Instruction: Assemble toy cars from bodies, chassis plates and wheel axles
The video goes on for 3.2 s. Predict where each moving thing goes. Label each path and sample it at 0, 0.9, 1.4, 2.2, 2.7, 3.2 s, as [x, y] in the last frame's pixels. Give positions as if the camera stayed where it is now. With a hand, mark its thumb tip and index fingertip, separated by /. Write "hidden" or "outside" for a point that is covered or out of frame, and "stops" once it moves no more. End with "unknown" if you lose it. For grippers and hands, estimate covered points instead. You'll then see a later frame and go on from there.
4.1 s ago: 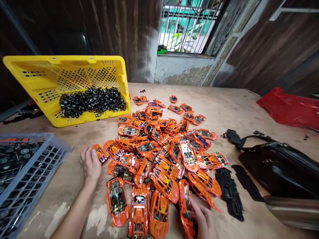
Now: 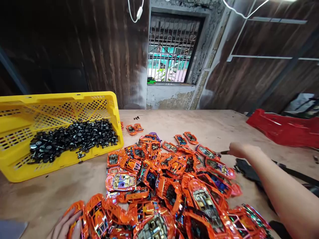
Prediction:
hammer with black grip: hidden [175, 123] [163, 127] [144, 132] [143, 130] [143, 127]

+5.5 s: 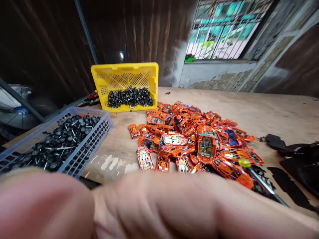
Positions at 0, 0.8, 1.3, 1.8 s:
hammer with black grip: [262, 183] [272, 220] [268, 206] [268, 206]
orange car body with silver interior: [145, 159] [138, 161] [128, 142] [143, 134]
orange car body with blue-purple interior: hidden [229, 209] [219, 199] [196, 188]
orange car body with striped roof: hidden [196, 182] [196, 182] [180, 177]

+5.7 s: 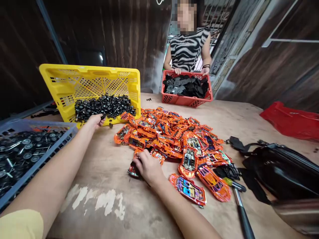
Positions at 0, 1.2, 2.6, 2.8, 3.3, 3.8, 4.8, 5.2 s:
black chassis plate: [135, 170] [157, 205] hidden hidden hidden [128, 167] [130, 164] [132, 164]
axle with black wheels: [103, 118] [175, 198] hidden hidden hidden hidden [161, 186] [155, 192]
left hand: [107, 112]/[108, 115] [149, 193]/[145, 188] unknown
right hand: [135, 158]/[137, 158] [168, 202]/[169, 192] unknown

